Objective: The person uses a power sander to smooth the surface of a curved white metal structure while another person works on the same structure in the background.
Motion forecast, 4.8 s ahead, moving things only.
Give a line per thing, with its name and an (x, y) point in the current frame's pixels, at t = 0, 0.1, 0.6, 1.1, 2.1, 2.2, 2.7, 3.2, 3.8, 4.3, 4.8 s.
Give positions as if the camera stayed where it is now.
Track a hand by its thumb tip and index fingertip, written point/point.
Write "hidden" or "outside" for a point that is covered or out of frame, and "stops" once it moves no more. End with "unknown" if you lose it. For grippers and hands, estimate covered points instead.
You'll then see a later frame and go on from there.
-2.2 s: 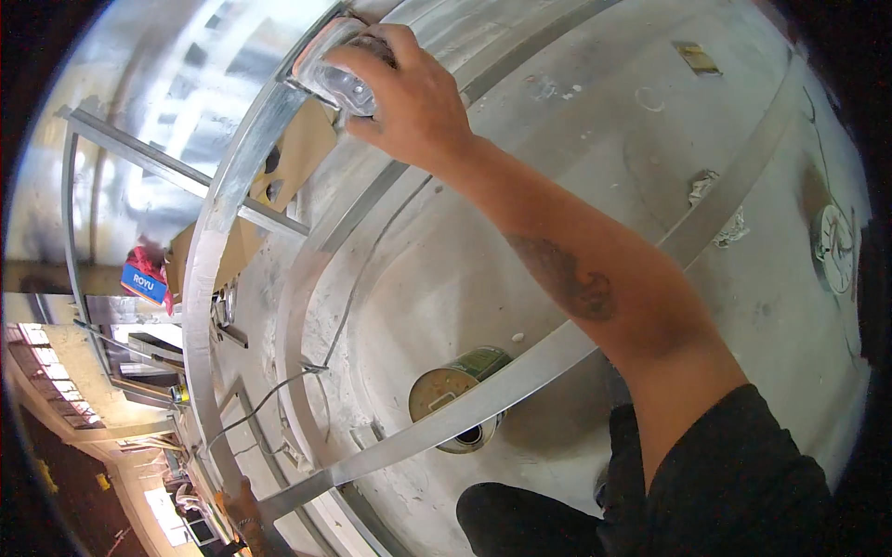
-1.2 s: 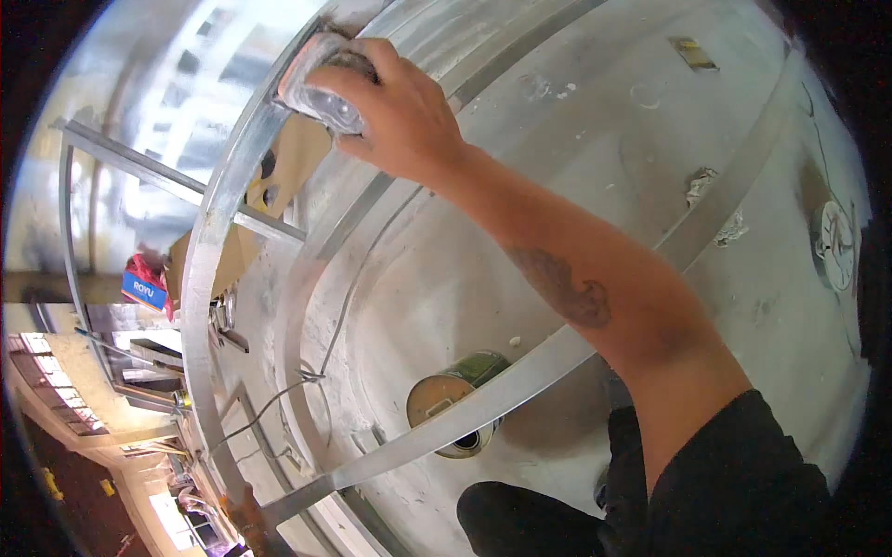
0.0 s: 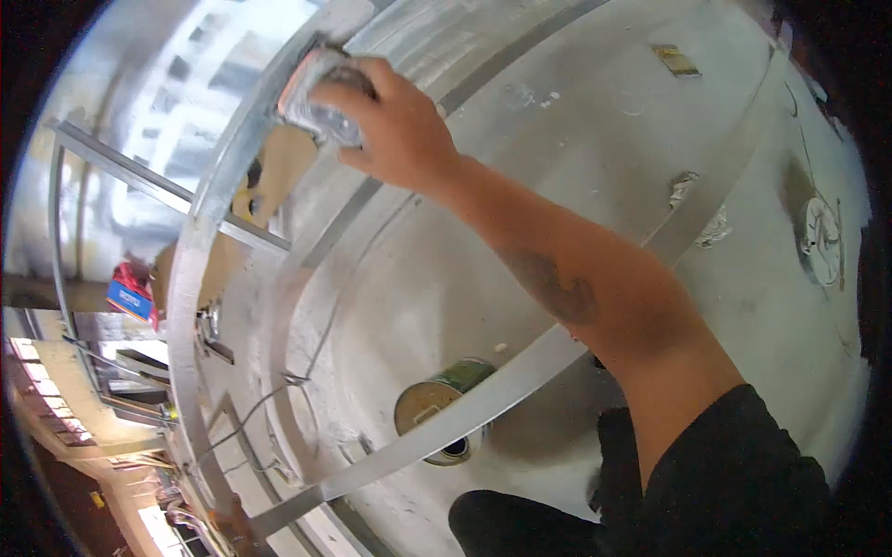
dusty orange and gray power sander: (322, 93) (319, 102) (303, 93) (315, 74) (312, 90) (307, 101) (313, 82) (304, 85) (331, 73) (326, 73) (321, 75)
left hand: (233, 489)/(223, 494) (231, 491)/(221, 495) (230, 494)/(223, 503) (229, 494)/(222, 499) (225, 495)/(214, 502) (229, 494)/(220, 500) (228, 493)/(219, 502) (221, 502)/(207, 512) (228, 493)/(218, 502) stops
right hand: (342, 142)/(314, 95) (342, 154)/(311, 107) (326, 145)/(291, 100) (336, 124)/(304, 77) (332, 137)/(309, 81) (328, 149)/(298, 99) (331, 133)/(305, 80) (321, 135)/(294, 81) (343, 117)/(326, 54) (342, 118)/(319, 62) (342, 123)/(314, 69)

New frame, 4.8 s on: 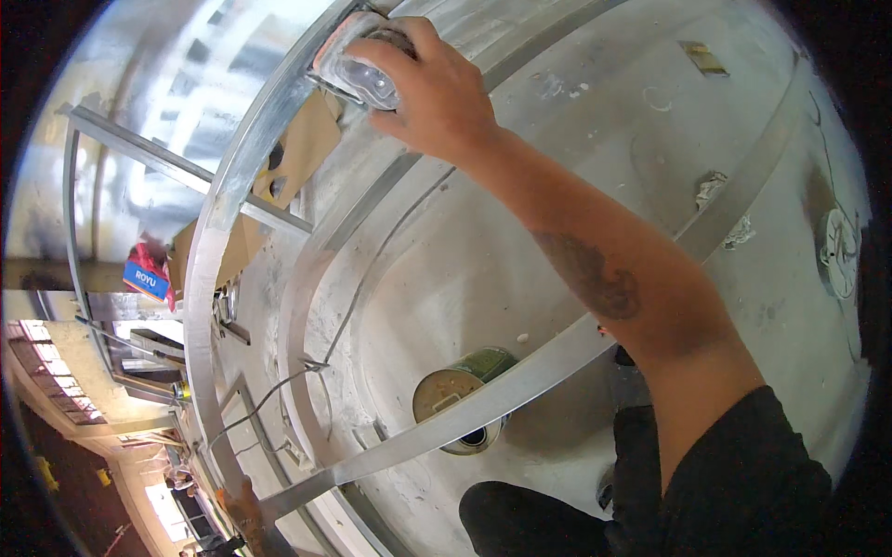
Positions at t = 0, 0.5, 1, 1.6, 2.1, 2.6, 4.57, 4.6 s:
dusty orange and gray power sander: (358, 58) (368, 66) (385, 57) (438, 5) (416, 9) (414, 12) (397, 17) (396, 18)
right hand: (379, 107)/(352, 52) (380, 114)/(363, 54) (392, 98)/(385, 41) (440, 14)/outside (417, 19)/outside (411, 26)/outside (406, 17)/outside (401, 18)/outside

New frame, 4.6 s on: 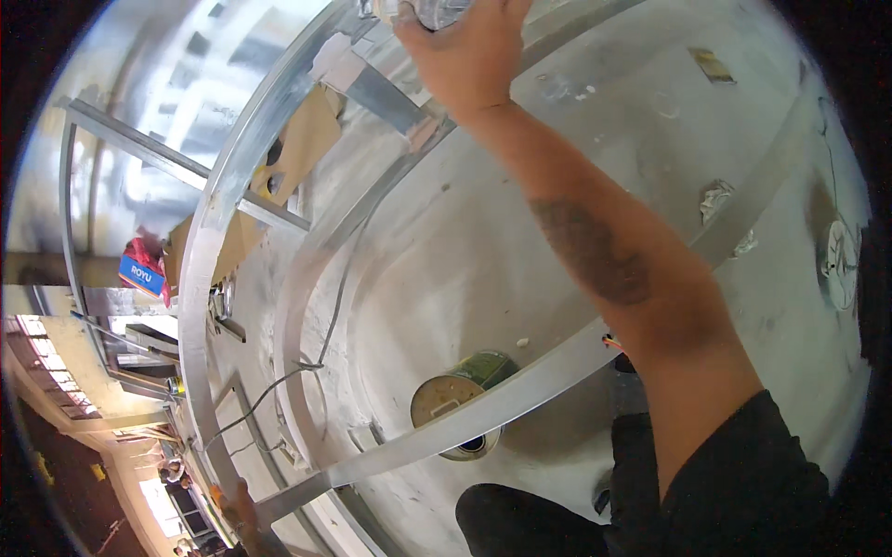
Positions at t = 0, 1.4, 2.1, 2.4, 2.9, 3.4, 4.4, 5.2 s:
dusty orange and gray power sander: (417, 10) (416, 1) (426, 2) (430, 2) (410, 29) (399, 32) (378, 43) (368, 53)
right hand: (421, 10)/outside (410, 15)/outside (417, 14)/outside (428, 15)/outside (406, 52)/outside (401, 78)/(403, 10) (388, 93)/(370, 32) (380, 106)/(357, 50)

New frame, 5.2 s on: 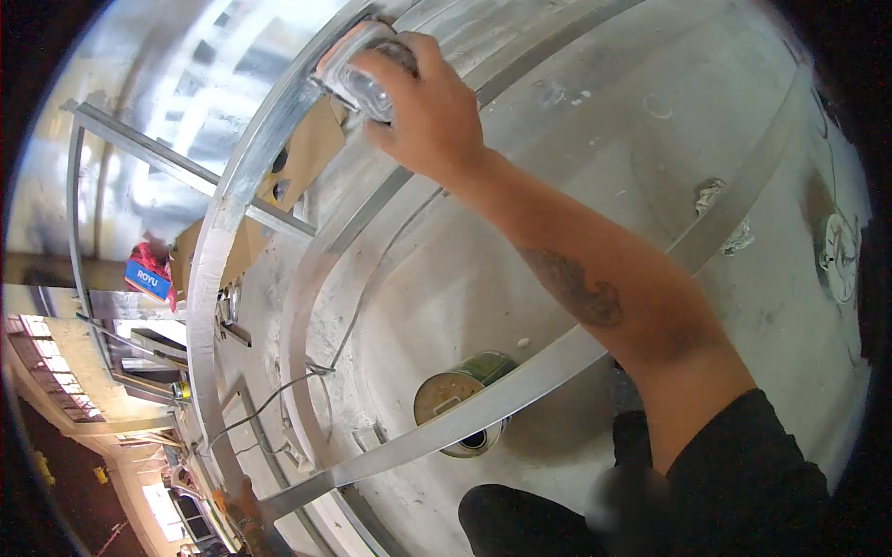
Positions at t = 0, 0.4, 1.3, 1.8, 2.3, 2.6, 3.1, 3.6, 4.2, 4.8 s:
dusty orange and gray power sander: (360, 68) (422, 20) (363, 72) (386, 60) (408, 41) (420, 28) (390, 48) (378, 57) (371, 70) (375, 64)
right hand: (372, 118)/(350, 66) (422, 43)/outside (374, 118)/(358, 64) (388, 104)/(381, 46) (408, 75)/(426, 8) (424, 51)/outside (403, 79)/(410, 15) (393, 99)/(378, 41) (394, 111)/(370, 60) (393, 108)/(379, 51)

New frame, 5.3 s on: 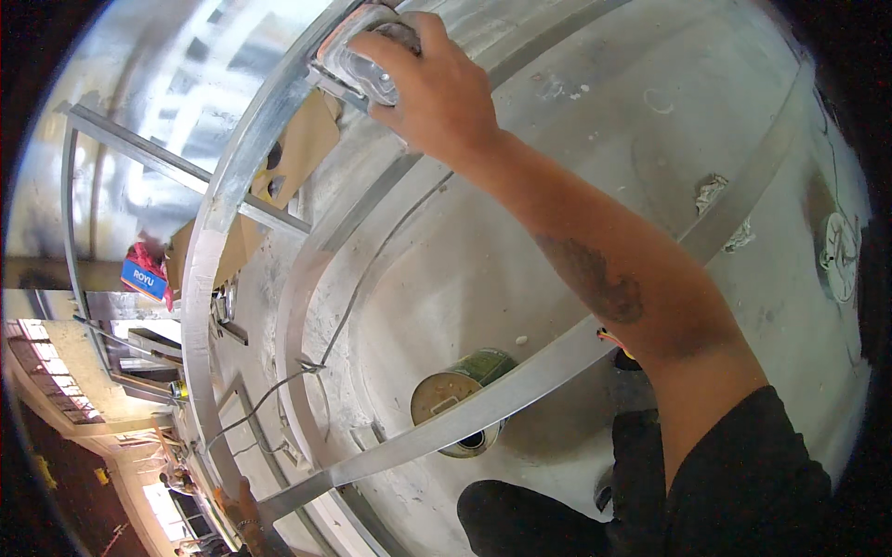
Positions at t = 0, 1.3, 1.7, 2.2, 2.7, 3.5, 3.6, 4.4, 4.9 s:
dusty orange and gray power sander: (362, 53) (442, 15) (390, 51) (361, 64) (348, 69) (368, 63) (356, 66) (378, 70) (360, 55)
right hand: (379, 96)/(360, 39) (450, 32)/outside (407, 94)/(397, 36) (378, 110)/(347, 62) (366, 116)/(337, 62) (382, 112)/(357, 55) (373, 112)/(347, 55) (394, 117)/(372, 61) (378, 104)/(353, 47)

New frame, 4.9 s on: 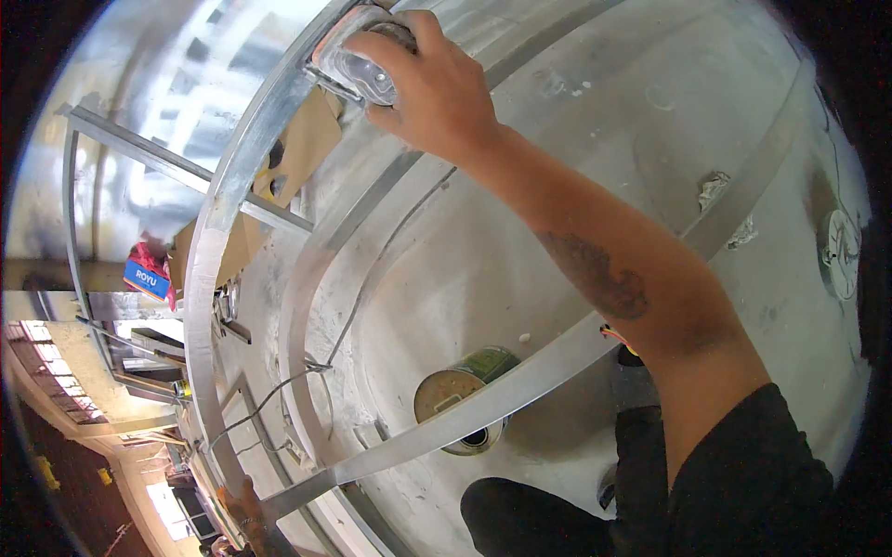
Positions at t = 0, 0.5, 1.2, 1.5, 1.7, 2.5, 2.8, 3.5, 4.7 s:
dusty orange and gray power sander: (358, 53) (378, 61) (388, 64) (389, 65) (379, 56) (377, 53) (387, 63) (379, 75) (387, 66)
right hand: (377, 102)/(352, 45) (390, 106)/(370, 49) (398, 109)/(383, 55) (401, 108)/(384, 55) (390, 104)/(367, 49) (393, 100)/(371, 44) (398, 111)/(382, 55) (395, 119)/(377, 65) (396, 112)/(386, 53)

